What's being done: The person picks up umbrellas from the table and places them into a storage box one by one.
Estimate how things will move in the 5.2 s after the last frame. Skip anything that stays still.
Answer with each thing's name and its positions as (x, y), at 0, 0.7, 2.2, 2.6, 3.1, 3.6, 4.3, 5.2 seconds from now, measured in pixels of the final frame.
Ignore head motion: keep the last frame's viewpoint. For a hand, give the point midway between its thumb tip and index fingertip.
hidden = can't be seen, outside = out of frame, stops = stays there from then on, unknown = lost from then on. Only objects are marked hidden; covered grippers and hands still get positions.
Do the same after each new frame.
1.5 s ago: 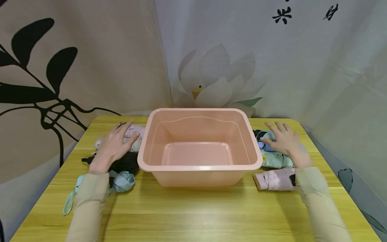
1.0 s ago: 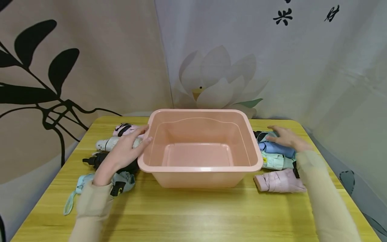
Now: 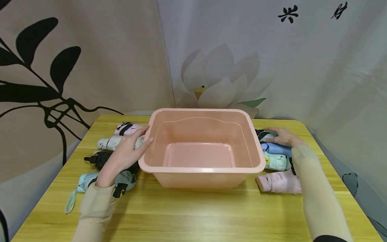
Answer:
teal and black folded umbrella: (269, 136) (269, 136) (271, 111) (273, 105) (258, 98) (237, 97) (208, 106) (192, 119)
right hand: (259, 134) (258, 134) (264, 112) (265, 106) (249, 100) (227, 99) (201, 109) (183, 121)

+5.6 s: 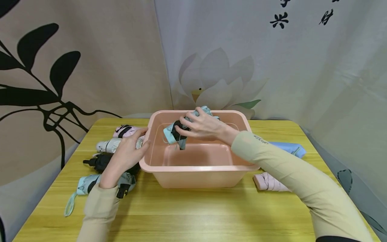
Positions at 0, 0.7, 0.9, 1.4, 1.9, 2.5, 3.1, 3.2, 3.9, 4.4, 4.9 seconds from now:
teal and black folded umbrella: (187, 126) (186, 130) (188, 129) (190, 128) (191, 132) (193, 135) (187, 140) (187, 140) (198, 148) stops
right hand: (177, 126) (174, 135) (175, 134) (176, 134) (176, 139) (184, 139) (182, 139) (182, 140) (183, 137) (187, 121) (204, 113)

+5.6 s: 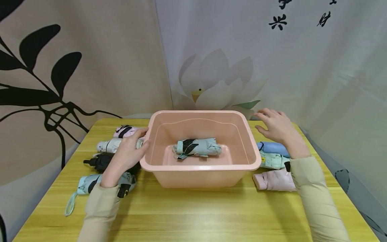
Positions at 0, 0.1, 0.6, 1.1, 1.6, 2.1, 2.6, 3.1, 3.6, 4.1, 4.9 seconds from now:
periwinkle blue folded umbrella: (278, 149) (278, 149) (278, 149) (276, 146) (277, 148) (278, 148) (278, 144) (280, 136) (280, 130) (282, 124) (272, 114)
right hand: (251, 122) (256, 126) (265, 144) (263, 145) (258, 145) (256, 145) (257, 141) (263, 132) (263, 126) (264, 117) (252, 108)

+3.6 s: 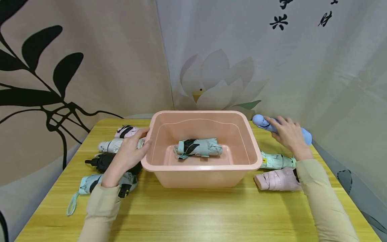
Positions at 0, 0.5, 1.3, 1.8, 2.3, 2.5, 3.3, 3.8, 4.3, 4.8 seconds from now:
periwinkle blue folded umbrella: (282, 129) (283, 120) (272, 111) (256, 105) (243, 102) (238, 102) (216, 107) (208, 110) (207, 117) (207, 127)
right hand: (264, 126) (265, 117) (253, 108) (239, 103) (226, 102) (221, 102) (200, 107) (190, 110) (186, 118) (185, 129)

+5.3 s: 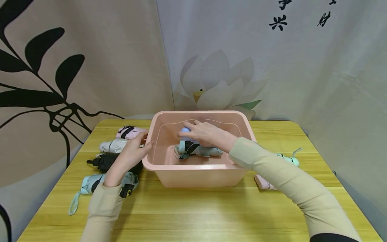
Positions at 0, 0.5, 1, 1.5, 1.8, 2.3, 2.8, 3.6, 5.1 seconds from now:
periwinkle blue folded umbrella: (204, 137) (201, 135) (201, 135) (199, 134) (198, 134) (196, 134) (187, 161) stops
right hand: (184, 137) (182, 135) (180, 132) (177, 131) (177, 131) (175, 133) (177, 131) (187, 122) (250, 131)

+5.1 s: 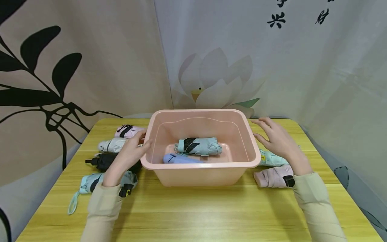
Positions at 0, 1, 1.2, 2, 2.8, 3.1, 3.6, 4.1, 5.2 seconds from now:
mint green folded umbrella: (275, 159) (278, 159) (277, 159) (277, 156) (277, 149) (277, 145) (278, 135) (276, 126) (256, 109)
right hand: (249, 129) (253, 158) (253, 158) (254, 152) (258, 144) (260, 140) (262, 133) (260, 124) (240, 108)

